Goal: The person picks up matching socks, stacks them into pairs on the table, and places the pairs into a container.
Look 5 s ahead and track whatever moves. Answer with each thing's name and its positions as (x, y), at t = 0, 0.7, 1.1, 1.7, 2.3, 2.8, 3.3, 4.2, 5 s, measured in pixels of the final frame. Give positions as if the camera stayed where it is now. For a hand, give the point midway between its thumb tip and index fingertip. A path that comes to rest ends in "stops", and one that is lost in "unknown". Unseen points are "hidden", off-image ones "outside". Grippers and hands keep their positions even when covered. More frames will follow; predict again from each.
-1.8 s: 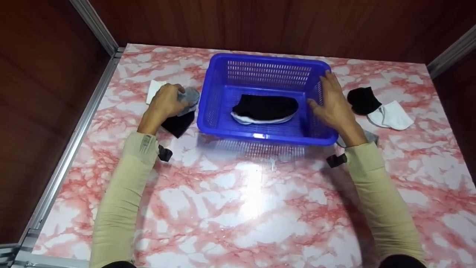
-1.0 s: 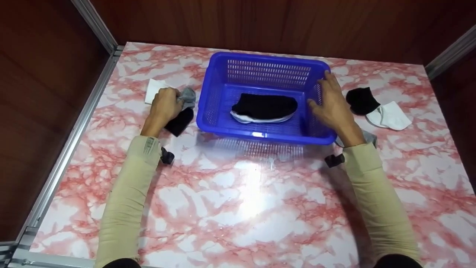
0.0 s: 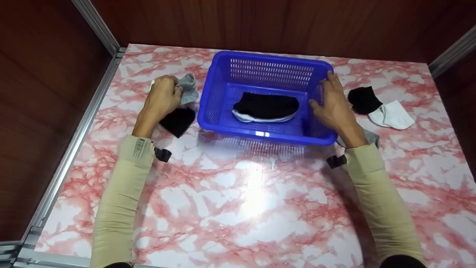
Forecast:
gray ankle sock: (188, 89) (194, 80) (207, 82) (244, 114) (267, 159) (265, 173) (247, 173) (260, 174) (263, 173)
left hand: (183, 85) (190, 74) (203, 76) (240, 107) (263, 157) (260, 171) (230, 163) (244, 163) (248, 169)
right hand: (320, 90) (319, 84) (318, 79) (314, 90) (291, 141) (281, 164) (277, 165) (293, 172) (293, 177)

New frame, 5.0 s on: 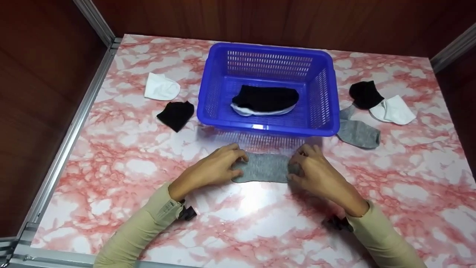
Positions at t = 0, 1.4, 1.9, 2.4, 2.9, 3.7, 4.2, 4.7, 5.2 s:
gray ankle sock: (358, 132) (358, 132) (358, 132) (358, 132) (350, 129) (347, 120) (348, 117) (353, 113) (359, 108)
left hand: (249, 164) (250, 162) (253, 146) (249, 112) (234, 82) (220, 70) (217, 70) stops
right hand: (294, 172) (303, 167) (324, 146) (351, 124) (357, 122) (350, 128) (355, 126) (361, 120) (365, 115)

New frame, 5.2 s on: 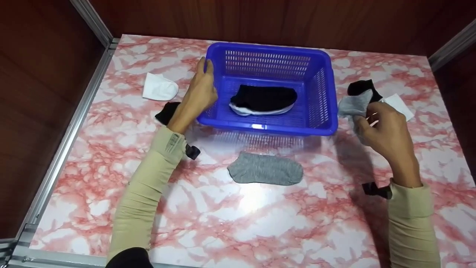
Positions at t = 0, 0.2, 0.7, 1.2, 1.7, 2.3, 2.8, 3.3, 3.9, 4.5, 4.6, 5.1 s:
gray ankle sock: (356, 107) (359, 106) (345, 113) (308, 129) (266, 160) (266, 169) (273, 170) (271, 170) (267, 167) stops
left hand: (214, 69) (214, 70) (215, 69) (228, 70) (257, 115) (254, 148) (260, 165) (253, 160) (240, 163) (240, 162) (241, 160) (242, 166)
right hand: (363, 114) (367, 112) (354, 118) (320, 135) (280, 159) (279, 164) (294, 170) (303, 165) (299, 159) (300, 161) (299, 162) (300, 169)

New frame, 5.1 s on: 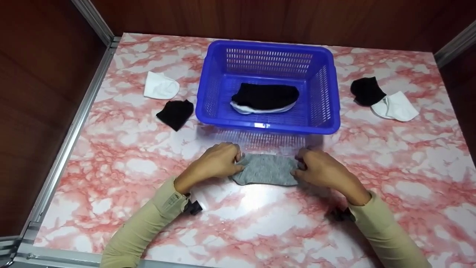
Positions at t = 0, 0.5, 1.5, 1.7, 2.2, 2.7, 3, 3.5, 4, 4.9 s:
gray ankle sock: (268, 169) (268, 166) (268, 161) (268, 160) (271, 147) (272, 125) (270, 109) (267, 98) (265, 86) (264, 92)
left hand: (243, 165) (248, 158) (248, 149) (248, 147) (249, 132) (249, 111) (248, 97) (247, 86) (247, 75) (242, 81)
right hand: (301, 168) (298, 164) (306, 159) (308, 157) (313, 143) (313, 119) (309, 104) (304, 88) (298, 77) (294, 90)

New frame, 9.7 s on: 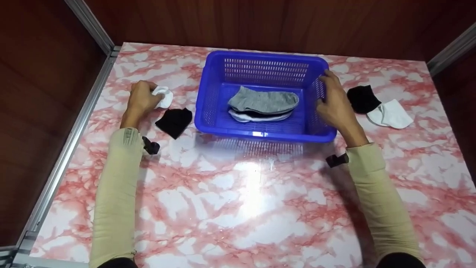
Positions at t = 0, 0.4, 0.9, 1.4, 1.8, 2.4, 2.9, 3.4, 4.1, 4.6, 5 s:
white ankle sock: (164, 97) (168, 92) (176, 90) (198, 100) (221, 118) (250, 159) (253, 176) (256, 174) (262, 172) (259, 174) (258, 176)
left hand: (166, 90) (170, 84) (180, 82) (203, 91) (227, 109) (256, 150) (261, 160) (262, 181) (257, 165) (237, 163) (238, 160)
right hand: (324, 86) (324, 86) (324, 86) (323, 86) (324, 85) (318, 108) (284, 160) (267, 163) (281, 170) (292, 165) (284, 166)

